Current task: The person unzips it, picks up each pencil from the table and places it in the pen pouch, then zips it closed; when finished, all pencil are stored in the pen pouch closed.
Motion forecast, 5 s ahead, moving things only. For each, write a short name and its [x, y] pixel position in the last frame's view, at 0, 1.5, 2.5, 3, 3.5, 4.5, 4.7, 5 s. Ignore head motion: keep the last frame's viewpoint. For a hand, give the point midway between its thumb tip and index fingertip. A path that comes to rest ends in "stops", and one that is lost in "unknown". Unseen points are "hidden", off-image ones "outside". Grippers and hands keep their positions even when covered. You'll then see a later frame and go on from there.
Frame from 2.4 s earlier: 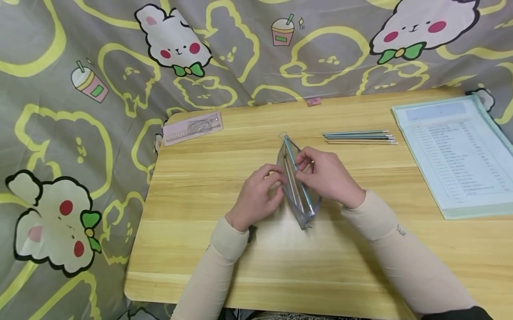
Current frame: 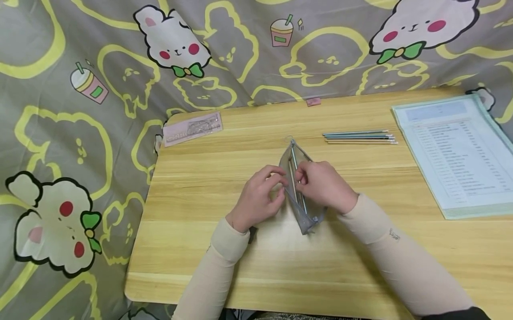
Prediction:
yellow pencil: [362, 143] [360, 161] [328, 176] [316, 183] [308, 182] [304, 182] stops
right hand: [300, 183] [357, 163] [326, 170] [315, 179] [306, 177] stops

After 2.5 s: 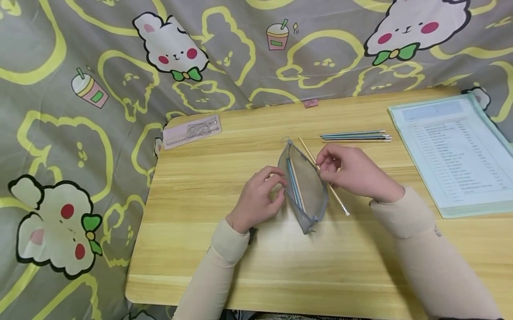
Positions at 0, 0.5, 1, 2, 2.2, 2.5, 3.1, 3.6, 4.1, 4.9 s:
gray mesh pen pouch: [302, 188] [301, 187] [300, 187] [299, 186] [299, 186] [298, 187] [298, 186] [294, 184] stops
yellow pencil: [324, 176] [312, 184] [304, 182] [301, 183] [299, 183] [299, 184] [296, 184] [284, 180] stops
yellow pencil: [358, 140] [358, 140] [358, 140] [358, 140] [358, 140] [358, 140] [358, 140] [358, 140] [354, 149] [324, 165]
left hand: [284, 189] [283, 188] [283, 188] [282, 188] [282, 187] [283, 188] [282, 188] [275, 185] stops
right hand: [322, 170] [311, 179] [302, 178] [298, 178] [298, 178] [299, 179] [299, 177] [345, 140] [357, 148] [324, 163]

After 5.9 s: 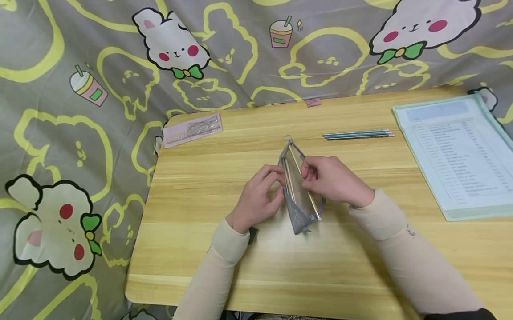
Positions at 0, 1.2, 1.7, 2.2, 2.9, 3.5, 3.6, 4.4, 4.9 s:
yellow pencil: [305, 183] [291, 185] stops
black pencil: [360, 137] [360, 137] [360, 137] [358, 152] [337, 175] [313, 185] [310, 184] [298, 183] [298, 182]
right hand: [306, 182] [297, 181] [345, 146] [355, 150] [336, 169] [312, 179] [309, 180] [298, 176] [299, 177]

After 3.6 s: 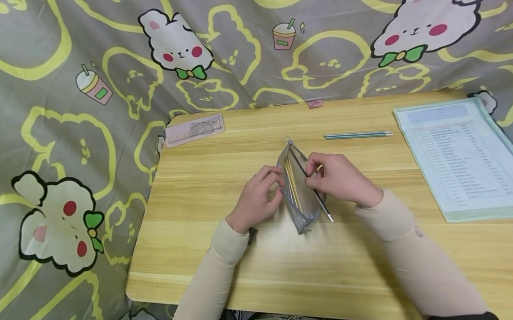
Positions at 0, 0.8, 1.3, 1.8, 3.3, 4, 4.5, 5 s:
black pencil: [312, 183] [300, 183] [300, 182] [299, 183] [292, 184] [292, 184] [292, 184] hidden
teal pencil: [359, 136] [359, 136] [359, 136] [359, 136] [356, 153] [342, 163] [314, 174] [306, 181]
teal pencil: [357, 134] [357, 134] [357, 134] [357, 134] [357, 150] [351, 166] stops
right hand: [310, 180] [300, 176] [301, 177] [299, 177] [359, 153] [341, 160] [312, 172] [304, 181]

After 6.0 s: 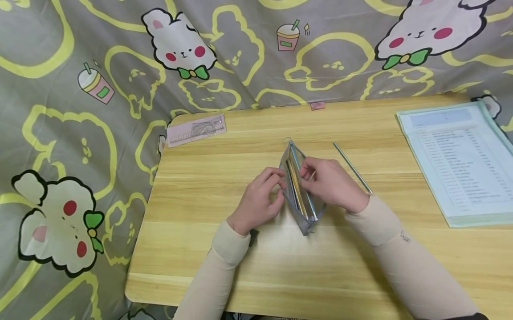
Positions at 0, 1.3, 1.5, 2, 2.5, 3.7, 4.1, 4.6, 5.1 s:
teal pencil: [353, 168] [353, 168] [353, 169] [335, 181] [321, 185] [303, 183] [302, 183] [300, 187] [300, 187]
right hand: [303, 181] [358, 148] [360, 155] [333, 181] [323, 183] [305, 180] [303, 182] [307, 178] [296, 141]

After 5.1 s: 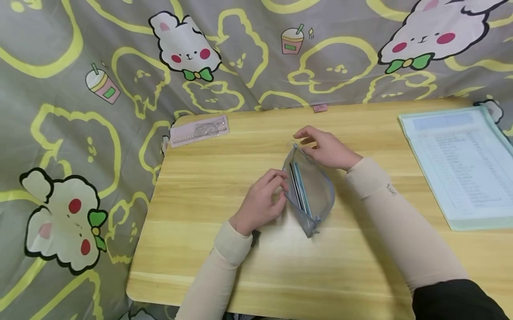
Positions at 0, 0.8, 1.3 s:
gray mesh pen pouch: [309, 190] [315, 183] [328, 202]
left hand: [285, 193] [283, 196] [285, 207]
right hand: [300, 143] [361, 164] [378, 192]

